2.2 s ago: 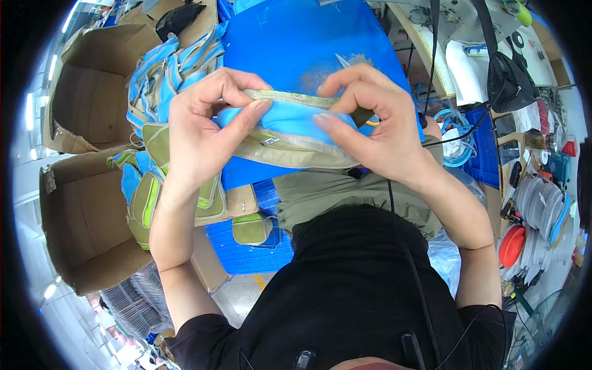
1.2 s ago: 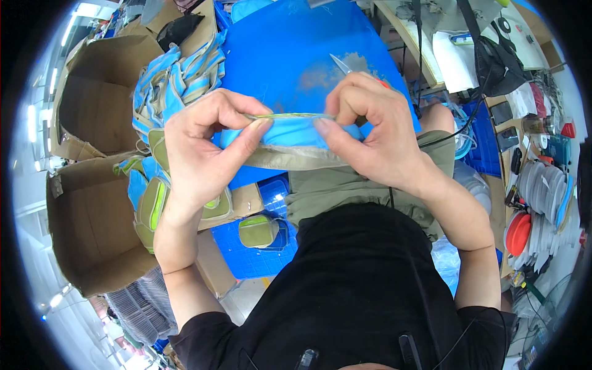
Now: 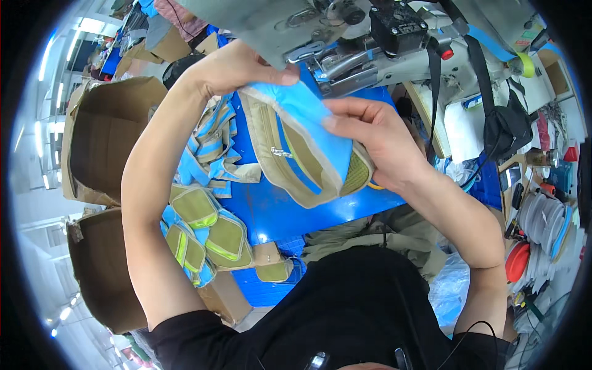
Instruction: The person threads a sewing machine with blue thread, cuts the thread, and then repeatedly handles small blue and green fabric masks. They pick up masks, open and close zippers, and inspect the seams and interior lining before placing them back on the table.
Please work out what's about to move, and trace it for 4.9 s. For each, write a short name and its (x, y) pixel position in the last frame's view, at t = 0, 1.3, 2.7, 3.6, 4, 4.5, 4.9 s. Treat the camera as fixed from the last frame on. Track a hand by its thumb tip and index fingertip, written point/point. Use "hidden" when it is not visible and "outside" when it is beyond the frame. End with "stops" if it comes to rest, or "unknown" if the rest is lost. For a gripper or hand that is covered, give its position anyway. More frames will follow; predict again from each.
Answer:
blue and khaki zippered fabric pouch: (303, 141) (320, 118) (330, 142) (318, 120) (315, 110) (292, 107) (311, 113)
left hand: (296, 85)/(299, 62) (328, 94)/(326, 91) (268, 86)/(263, 76) (333, 134)/(331, 126) (326, 108)/(324, 101) (300, 95)/(290, 81) (326, 114)/(324, 109)
right hand: (328, 123)/(315, 113) (339, 111)/(329, 107) (347, 180)/(344, 195) (331, 131)/(334, 117) (325, 108)/(326, 96) (311, 114)/(323, 102) (318, 113)/(325, 101)

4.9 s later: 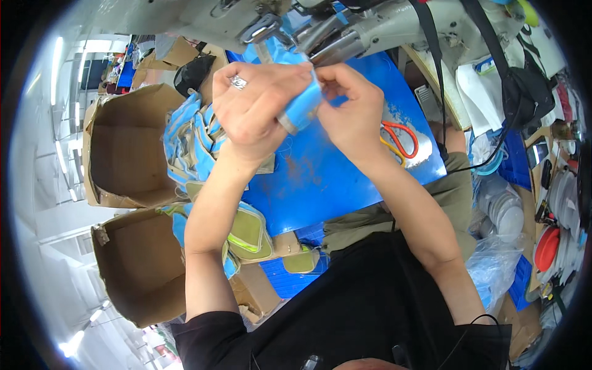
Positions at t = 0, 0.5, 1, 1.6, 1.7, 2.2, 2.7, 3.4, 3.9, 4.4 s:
blue and khaki zippered fabric pouch: (298, 92) (307, 99) (307, 101) (311, 105) (308, 104) (283, 111) (302, 103) (270, 95) (269, 93) (305, 101)
left hand: (310, 90)/(305, 85) (302, 85)/(304, 74) (299, 98)/(310, 84) (303, 88)/(307, 65) (302, 92)/(303, 68) (289, 93)/(286, 82) (311, 103)/(308, 71) (263, 69)/(266, 55) (255, 66)/(256, 52) (310, 97)/(307, 75)
right hand: (310, 92)/(314, 79) (317, 89)/(314, 71) (317, 93)/(315, 77) (326, 93)/(317, 82) (323, 97)/(317, 83) (320, 103)/(314, 85) (314, 90)/(308, 74) (309, 88)/(305, 73) (310, 86)/(303, 72) (312, 83)/(309, 72)

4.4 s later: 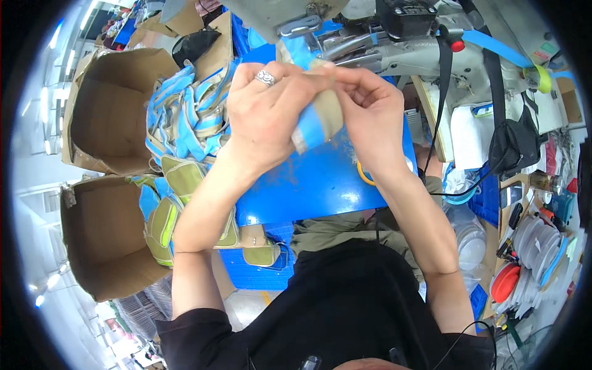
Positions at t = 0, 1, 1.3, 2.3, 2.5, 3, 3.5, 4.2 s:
blue and khaki zippered fabric pouch: (314, 104) (296, 96) (303, 99) (317, 103) (314, 108) (313, 121) (318, 121) (313, 99)
left hand: (322, 102)/(326, 81) (285, 68)/(301, 65) (315, 82)/(307, 65) (330, 73)/(308, 48) (330, 65)/(309, 40) (321, 108)/(322, 95) (330, 126)/(334, 125) (329, 87)/(333, 90)
right hand: (325, 88)/(324, 77) (311, 101)/(324, 87) (311, 98)/(323, 83) (330, 96)/(330, 80) (336, 98)/(331, 81) (346, 148)/(344, 127) (352, 157)/(346, 138) (344, 132)/(339, 113)

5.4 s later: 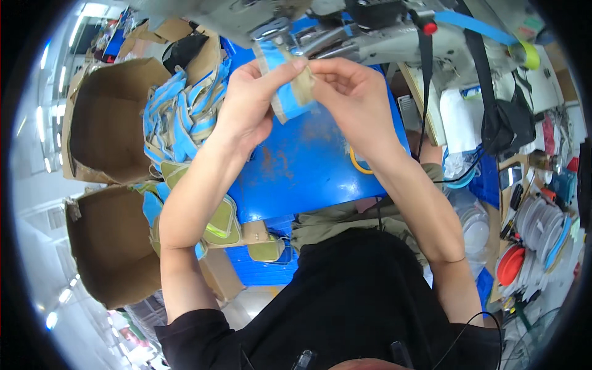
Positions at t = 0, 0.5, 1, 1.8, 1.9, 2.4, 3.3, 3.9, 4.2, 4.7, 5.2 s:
blue and khaki zippered fabric pouch: (287, 81) (278, 78) (284, 81) (282, 82) (282, 83) (293, 92) (293, 89) (287, 87) (287, 90) (286, 85) (286, 96)
left hand: (300, 62)/(302, 65) (281, 71)/(285, 63) (301, 82)/(297, 68) (291, 75)/(289, 59) (295, 77)/(290, 58) (300, 69)/(292, 54) (304, 76)/(303, 71) (290, 78)/(297, 73) (291, 77)/(298, 73) (291, 62)/(296, 58) (271, 72)/(280, 64)
right hand: (312, 84)/(305, 72) (302, 95)/(308, 76) (307, 92)/(308, 76) (304, 90)/(303, 72) (305, 90)/(305, 71) (310, 87)/(306, 70) (317, 105)/(310, 87) (310, 95)/(306, 77) (312, 97)/(309, 83) (310, 86)/(309, 76) (312, 88)/(315, 72)

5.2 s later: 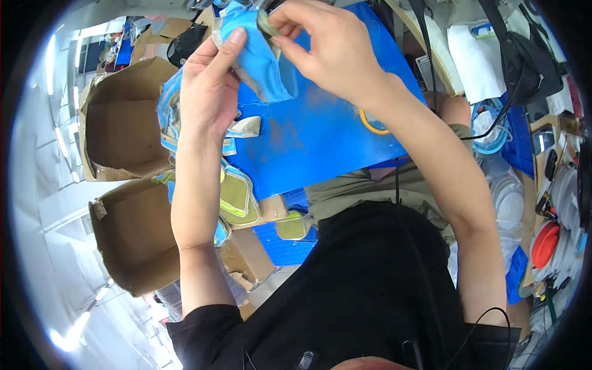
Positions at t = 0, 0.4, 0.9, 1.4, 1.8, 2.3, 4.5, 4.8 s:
blue and khaki zippered fabric pouch: (257, 54) (260, 52) (258, 47) (262, 49) (258, 52) (262, 45) (282, 70) (276, 67)
left hand: (236, 34)/(247, 25) (244, 35)/(254, 26) (259, 34)/(262, 26) (255, 21)/(256, 14) (253, 32)/(247, 19) (235, 25)/(244, 20) (228, 13)/(241, 10) (238, 24)/(250, 19)
right hand: (282, 38)/(280, 22) (278, 44)/(274, 26) (288, 45)/(283, 32) (279, 33)/(276, 23) (273, 49)/(276, 33) (281, 53)/(281, 39) (277, 41)/(273, 33) (275, 45)/(272, 32)

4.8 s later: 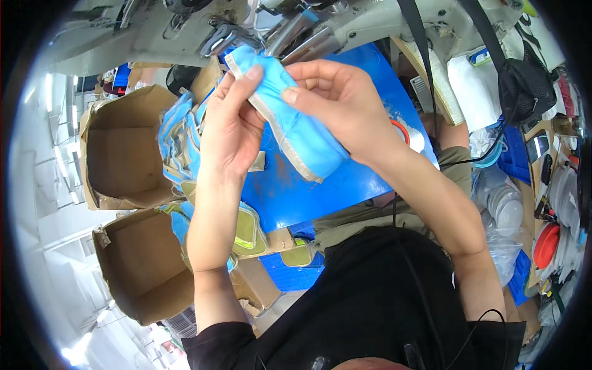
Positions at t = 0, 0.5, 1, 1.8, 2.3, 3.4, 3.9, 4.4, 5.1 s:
blue and khaki zippered fabric pouch: (287, 116) (283, 115) (291, 105) (294, 119) (289, 109) (262, 72) (257, 64) (297, 147) (295, 156)
scissors with red and yellow handles: (395, 129) (395, 129) (395, 129) (395, 129) (395, 129) (395, 129) (395, 129) (361, 147) (316, 198)
left hand: (247, 70)/(257, 63) (261, 82)/(259, 71) (301, 96)/(285, 76) (248, 48)/(257, 42) (241, 43)/(254, 34) (218, 70)/(243, 65) (270, 80)/(275, 68) (242, 153)/(262, 132) (242, 152)/(268, 135)
right hand: (287, 96)/(281, 79) (294, 108)/(295, 91) outside/(380, 6) (290, 84)/(286, 81) (288, 78)/(279, 74) unknown

